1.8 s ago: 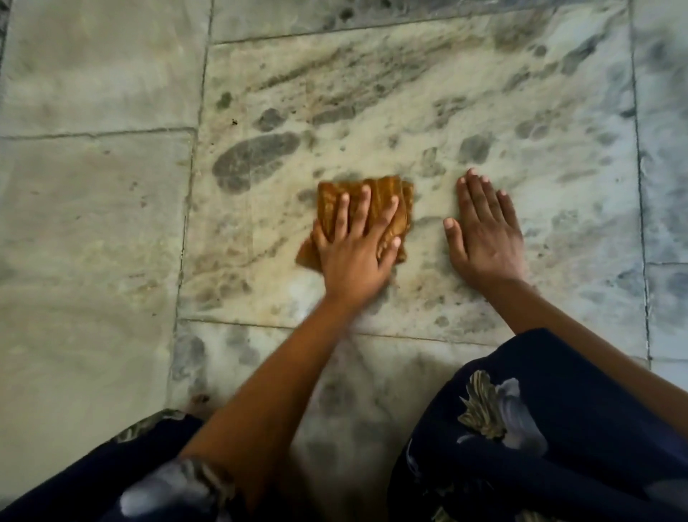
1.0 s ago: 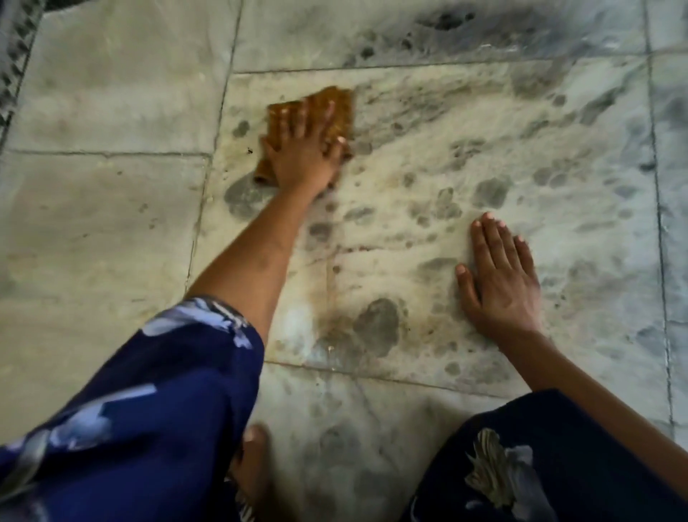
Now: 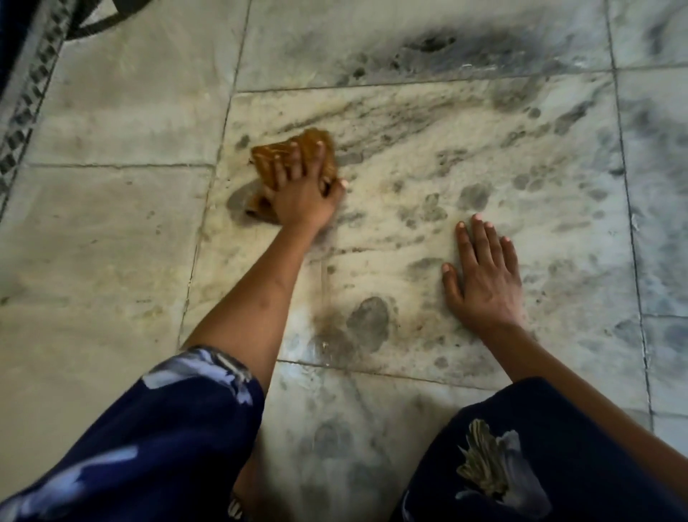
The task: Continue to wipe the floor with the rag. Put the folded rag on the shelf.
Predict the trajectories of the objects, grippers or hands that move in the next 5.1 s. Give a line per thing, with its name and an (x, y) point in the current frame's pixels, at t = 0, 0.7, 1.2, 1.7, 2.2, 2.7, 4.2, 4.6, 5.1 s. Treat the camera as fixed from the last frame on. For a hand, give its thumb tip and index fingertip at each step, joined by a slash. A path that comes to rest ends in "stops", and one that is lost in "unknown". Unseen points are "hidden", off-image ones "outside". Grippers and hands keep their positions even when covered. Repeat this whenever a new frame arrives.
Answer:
brown patterned rag: (294, 172) (359, 295) (311, 199) (261, 103) hidden hidden hidden hidden hidden
left hand: (343, 181)/(319, 146) (355, 275)/(351, 255) (319, 154)/(325, 173) (243, 65)/(267, 76) unknown
right hand: (446, 263)/(464, 222) (462, 250)/(480, 205) (415, 158)/(430, 114) (371, 75)/(388, 45) unknown

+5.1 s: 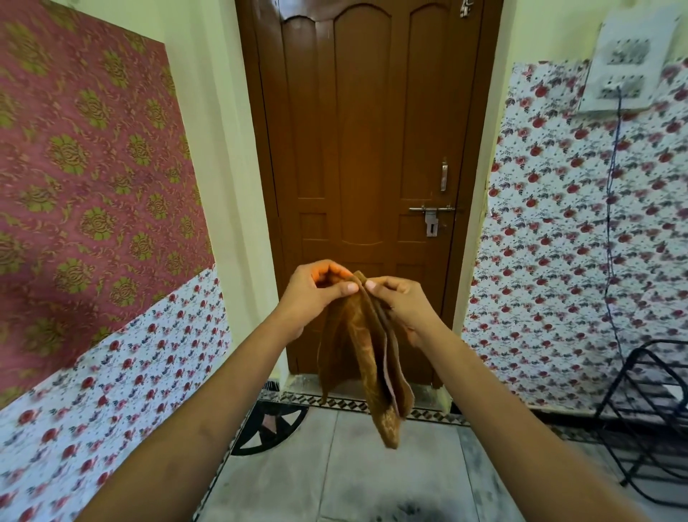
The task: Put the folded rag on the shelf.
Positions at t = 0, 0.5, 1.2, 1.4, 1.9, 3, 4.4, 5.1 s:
brown patterned rag: (365, 350) (353, 374) (329, 336) (323, 342) (304, 340) (310, 377) (328, 389) (314, 383)
left hand: (357, 284)/(354, 279) (353, 281)/(350, 278) (314, 252)/(313, 249) (287, 252)/(286, 247) (246, 261)/(245, 255) (268, 279)/(265, 276) (298, 302)/(303, 293) (325, 307)/(321, 300)
right hand: (368, 281)/(360, 283) (362, 287)/(354, 286) (377, 350)/(383, 338) (387, 334)/(389, 325) (382, 319)/(384, 320) (363, 297)/(365, 293) (338, 317)/(334, 319) (354, 315)/(346, 317)

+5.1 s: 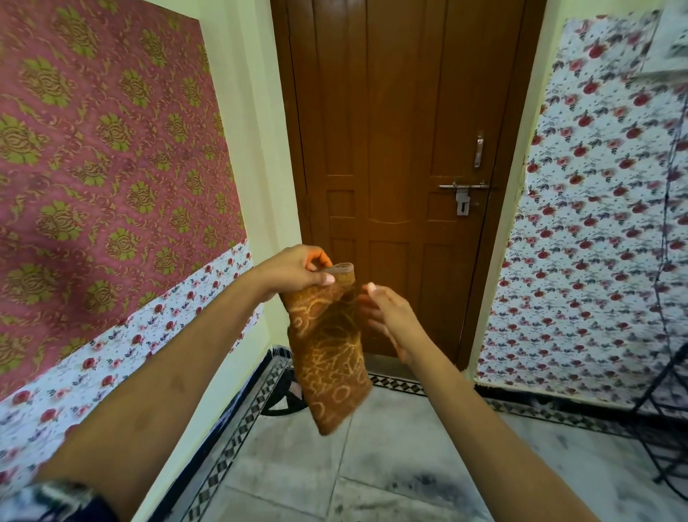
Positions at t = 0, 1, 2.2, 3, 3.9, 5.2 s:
brown patterned rag: (326, 344) (346, 342) (354, 360) (568, 375) outside outside
left hand: (338, 275)/(335, 268) (327, 306)/(321, 307) (333, 339)/(328, 330) (544, 357)/(527, 342) outside outside
right hand: (368, 285)/(360, 287) (392, 311)/(353, 318) (371, 345)/(377, 343) (584, 365)/(578, 366) outside outside

